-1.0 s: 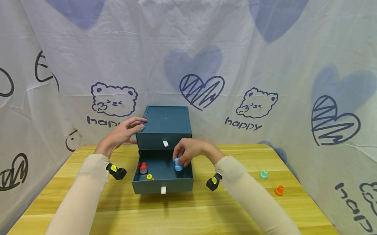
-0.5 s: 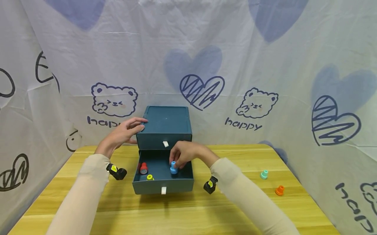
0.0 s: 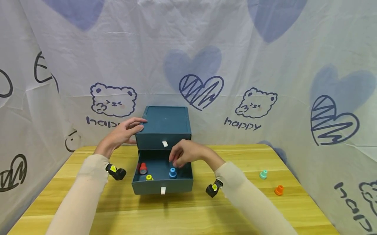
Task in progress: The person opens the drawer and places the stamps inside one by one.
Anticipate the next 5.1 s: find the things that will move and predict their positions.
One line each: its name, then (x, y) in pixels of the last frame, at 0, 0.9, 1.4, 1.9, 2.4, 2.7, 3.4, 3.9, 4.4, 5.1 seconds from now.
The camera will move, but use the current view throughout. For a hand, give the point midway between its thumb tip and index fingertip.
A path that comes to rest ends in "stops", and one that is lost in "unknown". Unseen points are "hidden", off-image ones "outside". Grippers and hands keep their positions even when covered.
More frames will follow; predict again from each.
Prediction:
teal drawer with white tab: (163, 176) (163, 176) (163, 176) (163, 176) (163, 176) (162, 176) (162, 175) (163, 173) (163, 169) (163, 162)
right hand: (172, 161) (177, 164) (177, 178) (169, 187) (166, 191) (163, 191) (161, 188) (162, 184) (162, 177) (163, 165)

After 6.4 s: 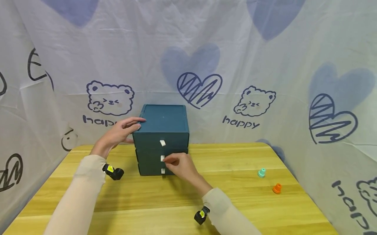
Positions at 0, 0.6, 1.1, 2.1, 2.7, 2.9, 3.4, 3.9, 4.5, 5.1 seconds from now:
teal drawer with white tab: (161, 170) (161, 170) (161, 170) (160, 171) (162, 171) (162, 173) (162, 177) (162, 179) (163, 180) (163, 185)
right hand: (164, 161) (164, 168) (162, 169) (161, 171) (163, 172) (163, 175) (162, 181) (162, 188) (163, 191) (163, 200)

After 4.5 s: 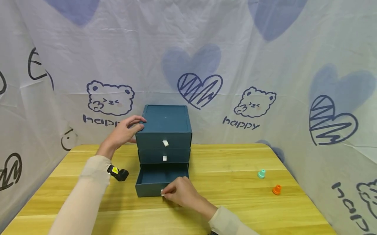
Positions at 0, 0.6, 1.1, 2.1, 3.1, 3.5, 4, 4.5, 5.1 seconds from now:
teal drawer with white tab: (163, 181) (163, 185) (162, 188) stops
right hand: (163, 191) (163, 201) (161, 209) (172, 194) (216, 168) (228, 162) (237, 162) (245, 162) (249, 165)

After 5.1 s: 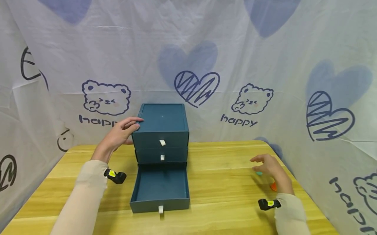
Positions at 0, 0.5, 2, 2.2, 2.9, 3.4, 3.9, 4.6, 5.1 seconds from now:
mint green stamp: (259, 173) (259, 173) (248, 173) (245, 172) (236, 168) (214, 171) (198, 173) (184, 174) (172, 175)
right hand: (247, 163) (248, 164) (243, 169) (240, 168) (229, 164) (209, 167) (193, 169) (180, 171) (170, 172)

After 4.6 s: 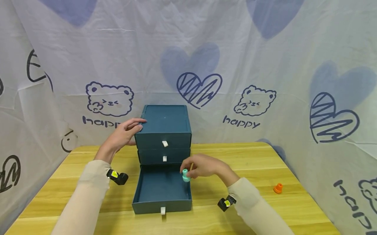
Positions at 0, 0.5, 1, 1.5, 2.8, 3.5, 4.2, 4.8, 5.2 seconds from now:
mint green stamp: (186, 176) (174, 176) (167, 178) (159, 180) (150, 185) (150, 187) stops
right hand: (183, 173) (172, 173) (165, 175) (158, 177) (150, 181) (149, 181) (153, 177) (179, 173) (205, 167)

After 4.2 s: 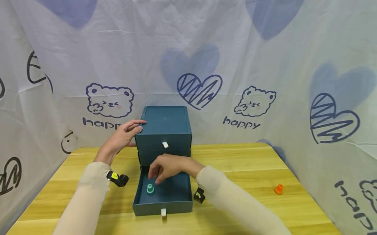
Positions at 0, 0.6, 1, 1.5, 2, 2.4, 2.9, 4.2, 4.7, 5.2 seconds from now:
orange stamp: (279, 189) (279, 189) (279, 189) (279, 189) (279, 189) (279, 189) (278, 189) (242, 174) (230, 173) (218, 173)
right hand: (153, 178) (180, 174) (205, 168) (246, 165) (268, 170) (274, 179) (272, 184) (239, 171) (228, 169) (216, 170)

